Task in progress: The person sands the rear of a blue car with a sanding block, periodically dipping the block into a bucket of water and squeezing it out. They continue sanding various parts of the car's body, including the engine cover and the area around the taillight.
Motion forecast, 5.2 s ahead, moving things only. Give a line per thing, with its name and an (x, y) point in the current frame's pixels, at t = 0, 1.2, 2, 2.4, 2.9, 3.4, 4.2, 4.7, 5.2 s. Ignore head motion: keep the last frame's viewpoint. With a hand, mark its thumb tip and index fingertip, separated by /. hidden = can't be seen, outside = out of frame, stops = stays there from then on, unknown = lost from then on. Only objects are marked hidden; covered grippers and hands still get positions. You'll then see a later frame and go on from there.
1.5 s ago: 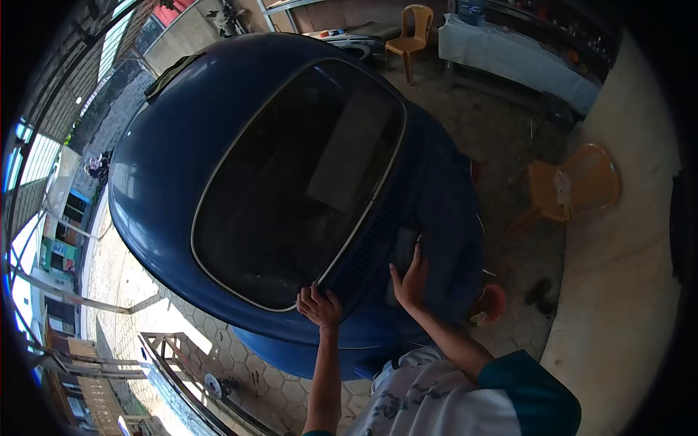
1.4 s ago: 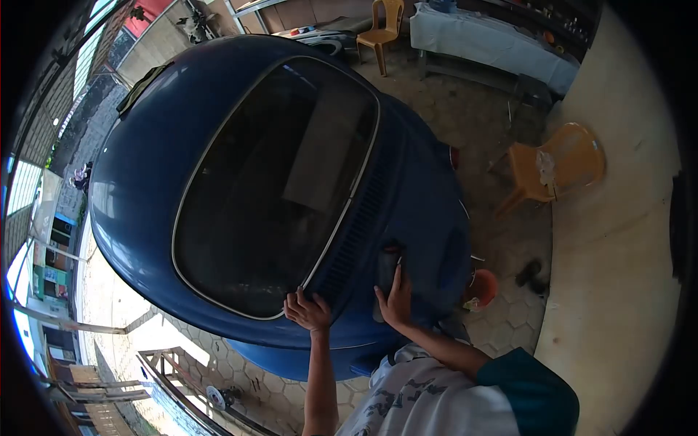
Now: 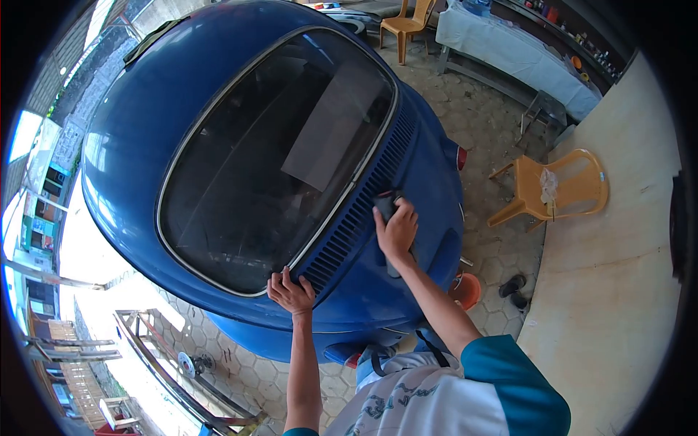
folded dark grey cloth pad with pink inside: (387, 223) (416, 206) (415, 183) (399, 187) (388, 234) (384, 244) (375, 295) (368, 287) (350, 318)
left hand: (299, 276)/(284, 267) (321, 251)/(299, 247) (323, 249)/(303, 244) (323, 248)/(302, 242) (321, 248)/(301, 240) (323, 250)/(303, 242) (347, 345)/(331, 330) (369, 419)/(373, 419) (314, 394)/(314, 392)
right hand: (376, 210)/(397, 202) (409, 201)/(424, 186) (406, 174)/(422, 161) (387, 188)/(401, 169) (376, 242)/(389, 224) (372, 254)/(384, 239) (366, 305)/(359, 304) (363, 289)/(378, 266) (343, 326)/(368, 303)

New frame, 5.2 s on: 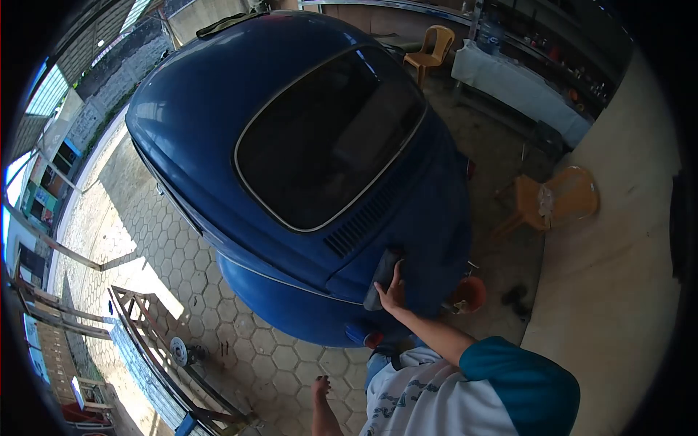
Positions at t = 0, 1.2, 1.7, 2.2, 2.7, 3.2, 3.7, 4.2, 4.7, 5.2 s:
folded dark grey cloth pad with pink inside: (383, 276) (415, 257) (464, 226) (464, 222) (458, 240) (394, 283) (385, 291) (348, 290) (345, 292) (350, 281)
left hand: (327, 375)/(326, 375) (354, 267)/(353, 254) (385, 209)/(381, 194) (381, 213)/(375, 199) (391, 210)/(387, 192) (391, 212)/(394, 193) (390, 212)/(394, 193) (361, 221)/(370, 207) (314, 245)/(324, 234) (312, 246)/(324, 236)
right hand: (375, 284)/(400, 261) (407, 257)/(428, 252) (455, 230)/(470, 219) (457, 222)/(472, 214) (452, 239)/(470, 233) (394, 280)/(411, 288) (383, 285)/(402, 295) (357, 281)/(370, 299) (346, 281)/(367, 297) (340, 276)/(368, 281)

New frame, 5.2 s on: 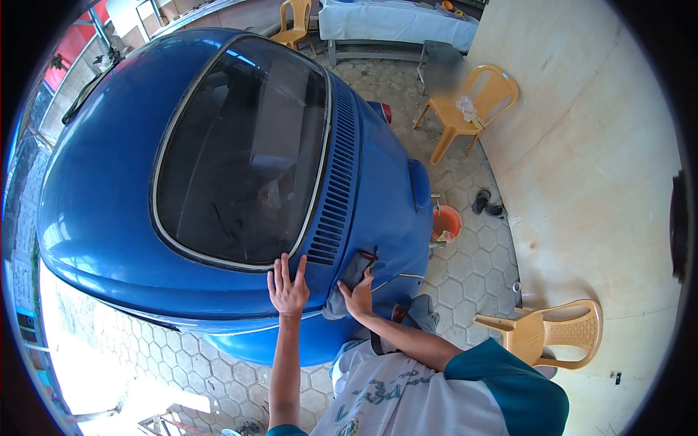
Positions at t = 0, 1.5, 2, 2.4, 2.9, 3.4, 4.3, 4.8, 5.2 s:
folded dark grey cloth pad with pink inside: (350, 281) (343, 251) (361, 216) (372, 171) (369, 127) (364, 111) (342, 102) (343, 113) (346, 146)
left hand: (297, 273)/(302, 256) (306, 263)/(306, 246) (321, 230)/(314, 207) (327, 187)/(312, 173) (327, 182)/(311, 178) (326, 178)/(311, 178) (325, 173)/(316, 163) (327, 170)/(315, 165) (332, 195)/(315, 180)
right hand: (338, 282)/(366, 270) (333, 259)/(357, 236) (339, 211)/(363, 200) (353, 171)/(371, 164) (354, 126)/(369, 123) (350, 110)/(365, 108) (324, 101)/(339, 97) (331, 120)/(329, 99) (333, 160)/(316, 142)

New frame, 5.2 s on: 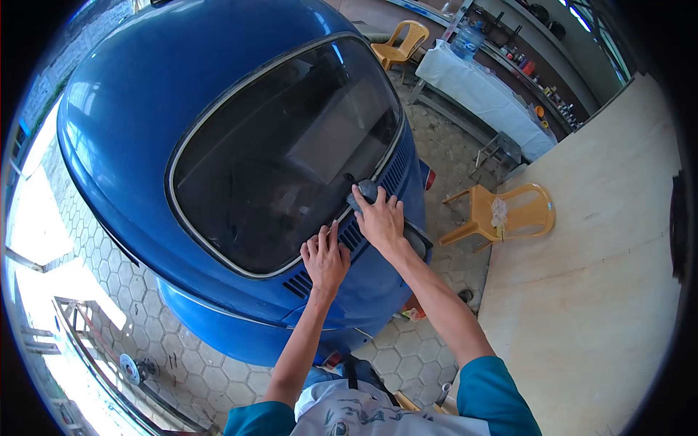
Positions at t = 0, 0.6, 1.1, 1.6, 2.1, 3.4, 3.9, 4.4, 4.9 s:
folded dark grey cloth pad with pink inside: (378, 209) (297, 287) (255, 272) (239, 256) (202, 217) (184, 227) (192, 212) (206, 240) (237, 202)
left hand: (339, 244)/(333, 223) (239, 302)/(233, 279) (212, 281)/(203, 260) (204, 284)/(199, 261) (186, 247)/(182, 227) (172, 262)/(171, 255) (176, 260)/(173, 252) (180, 258)/(175, 248) (189, 249)/(177, 231)
right hand: (359, 214)/(355, 188) (284, 285)/(268, 260) (239, 273)/(223, 244) (227, 259)/(209, 232) (190, 222)/(178, 190) (170, 204)/(180, 166) (176, 194)/(182, 154) (188, 231)/(182, 192) (222, 213)/(208, 181)

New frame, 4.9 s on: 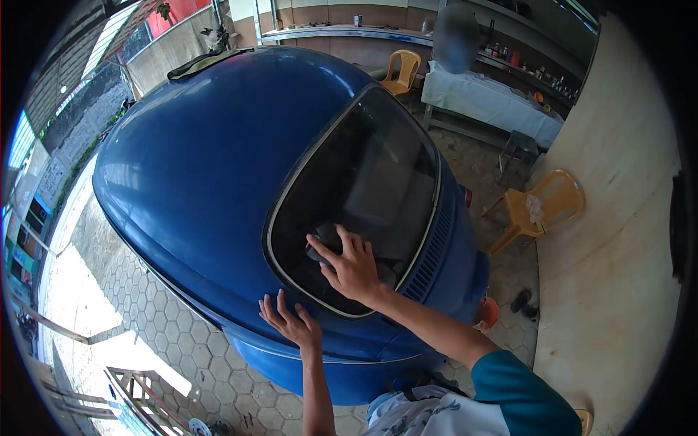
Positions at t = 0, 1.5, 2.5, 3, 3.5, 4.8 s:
folded dark grey cloth pad with pink inside: (338, 253) (412, 223) (460, 275) (459, 311) (456, 254) outside
left hand: (294, 304)/(279, 290) (306, 286)/(284, 275) (413, 267)/(411, 249) (408, 268)/(406, 252) (411, 266)/(409, 249) (407, 283)/(410, 265)
right hand: (323, 266)/(309, 239) (395, 213)/(399, 187) (460, 257)/(472, 248) (466, 295)/(476, 295) (451, 238)/(468, 225) outside

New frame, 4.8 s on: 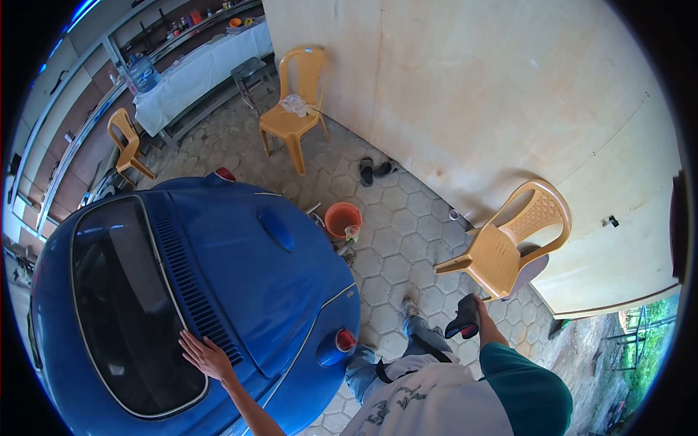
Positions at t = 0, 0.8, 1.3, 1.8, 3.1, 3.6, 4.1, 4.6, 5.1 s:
folded dark grey cloth pad with pink inside: (465, 317) (484, 294) (439, 223) (366, 212) (365, 210) stops
left hand: (200, 338)/(184, 329) (371, 314)/(369, 320) (361, 256)/(358, 263) (342, 215)/(341, 217) (341, 224)/(338, 228) (338, 225)/(335, 225) (342, 228)/(341, 229) (338, 229)/(338, 229) (334, 220)/(333, 217)
right hand: (473, 293)/(462, 298) (475, 282)/(481, 278) (428, 218)/(436, 203) (361, 214)/(357, 207) (358, 212)/(358, 213) stops

